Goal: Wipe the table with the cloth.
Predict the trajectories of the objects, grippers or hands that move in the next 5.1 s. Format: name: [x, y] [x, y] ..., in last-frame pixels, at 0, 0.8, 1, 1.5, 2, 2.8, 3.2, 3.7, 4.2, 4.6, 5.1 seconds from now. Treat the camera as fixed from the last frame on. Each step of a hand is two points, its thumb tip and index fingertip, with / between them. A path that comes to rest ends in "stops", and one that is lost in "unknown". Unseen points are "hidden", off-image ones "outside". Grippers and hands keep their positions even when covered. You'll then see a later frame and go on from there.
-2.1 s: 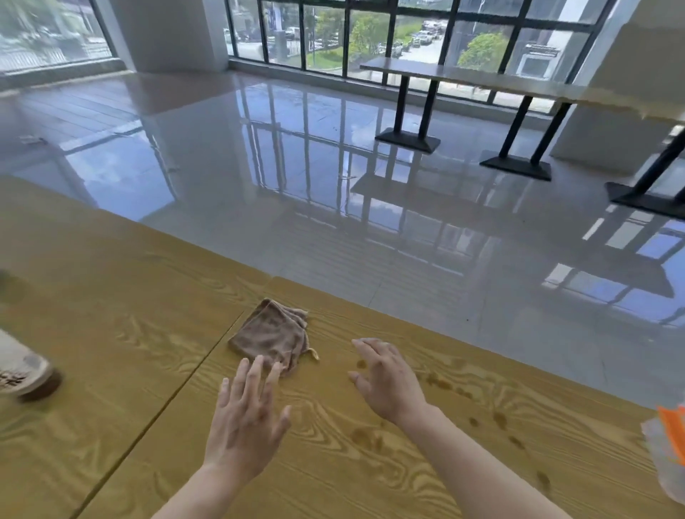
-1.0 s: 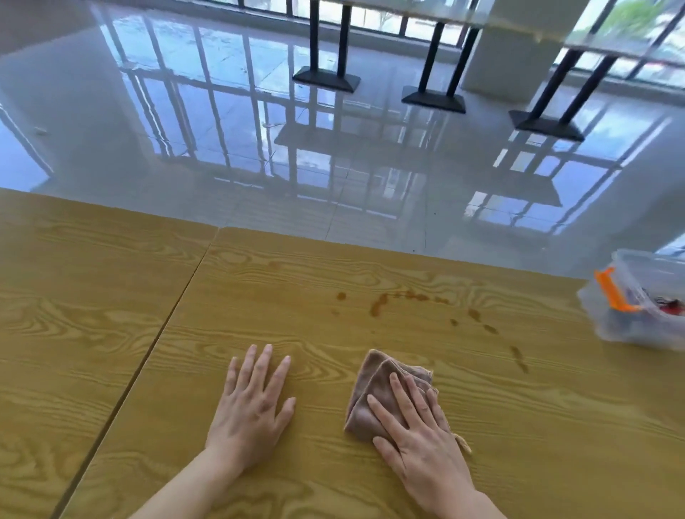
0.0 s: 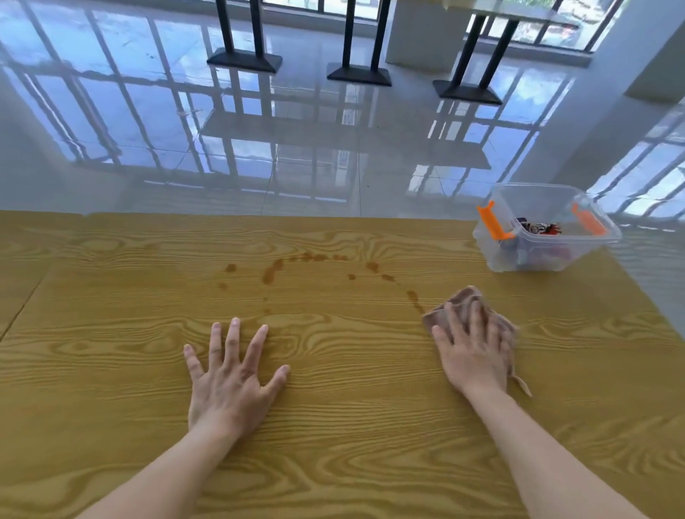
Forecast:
brown folded cloth: [470, 324] [460, 322] [421, 322] [396, 330] [388, 314] [394, 264] [394, 285] [376, 292] [279, 311] [272, 302] [257, 291]
left hand: [284, 366]/[260, 323] [285, 366]/[260, 322] [284, 366]/[259, 322] [285, 366]/[261, 321] [286, 367]/[260, 323] [288, 339]/[257, 304] [288, 338]/[255, 304] [289, 338]/[256, 305] [188, 338]/[162, 301] [187, 337]/[162, 300] [180, 334]/[162, 300]
right hand: [436, 329]/[449, 304] [439, 338]/[445, 307] [392, 345]/[399, 310] [370, 364]/[370, 328] [366, 343]/[364, 309] [365, 271]/[374, 247] [372, 301]/[378, 273] [347, 303]/[354, 274] [254, 337]/[260, 302] [262, 327]/[263, 295] [241, 320]/[243, 289]

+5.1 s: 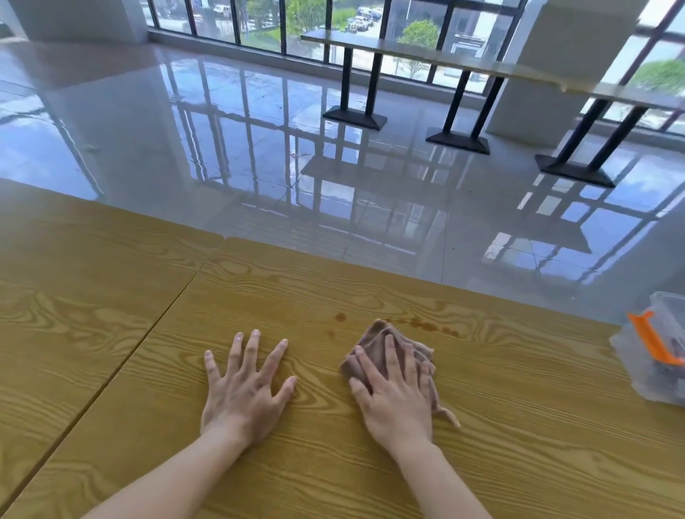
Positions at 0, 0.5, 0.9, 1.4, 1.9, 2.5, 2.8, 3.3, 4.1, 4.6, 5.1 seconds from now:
brown folded cloth: [390, 358] [470, 342] [483, 323] [449, 314] [415, 309] [378, 365] [404, 326] [350, 349] [411, 310] [349, 296] [281, 352]
left hand: [292, 375]/[281, 335] [292, 377]/[282, 335] [292, 376]/[281, 334] [292, 376]/[281, 335] [292, 376]/[282, 335] [292, 375]/[281, 335] [292, 376]/[282, 336] [285, 371]/[281, 336] [285, 370]/[273, 335] [215, 357]/[226, 326] [200, 351]/[204, 321]
right hand: [351, 378]/[357, 344] [439, 353]/[444, 326] [451, 324]/[459, 304] [421, 314]/[426, 294] [385, 313]/[389, 291] [354, 401]/[350, 365] [373, 338]/[377, 311] [321, 375]/[318, 341] [384, 316]/[387, 295] [324, 307]/[328, 284] [280, 388]/[263, 360]

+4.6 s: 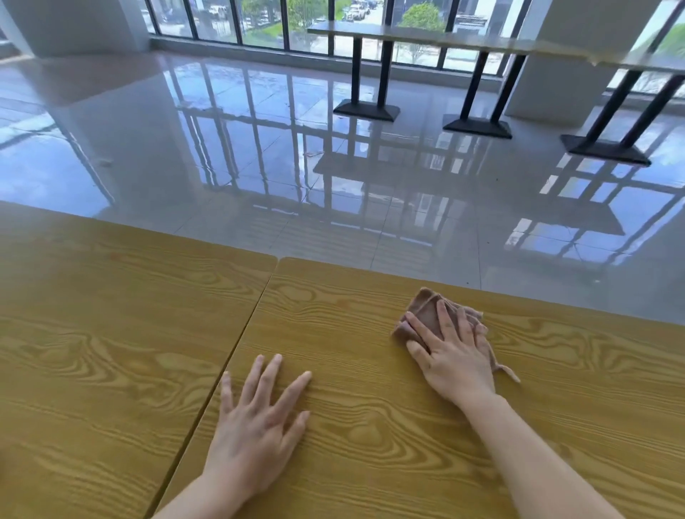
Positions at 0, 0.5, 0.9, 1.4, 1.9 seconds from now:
brown folded cloth: [439, 323] [375, 399] [348, 395] [323, 372] [302, 325]
left hand: [305, 412]/[307, 369] [287, 405]/[281, 365] [335, 427]/[324, 373] [329, 411]/[311, 362] [305, 358]/[294, 309]
right hand: [411, 338]/[410, 309] [382, 443]/[357, 410] [342, 435]/[326, 375] [335, 411]/[327, 363] [311, 358]/[311, 317]

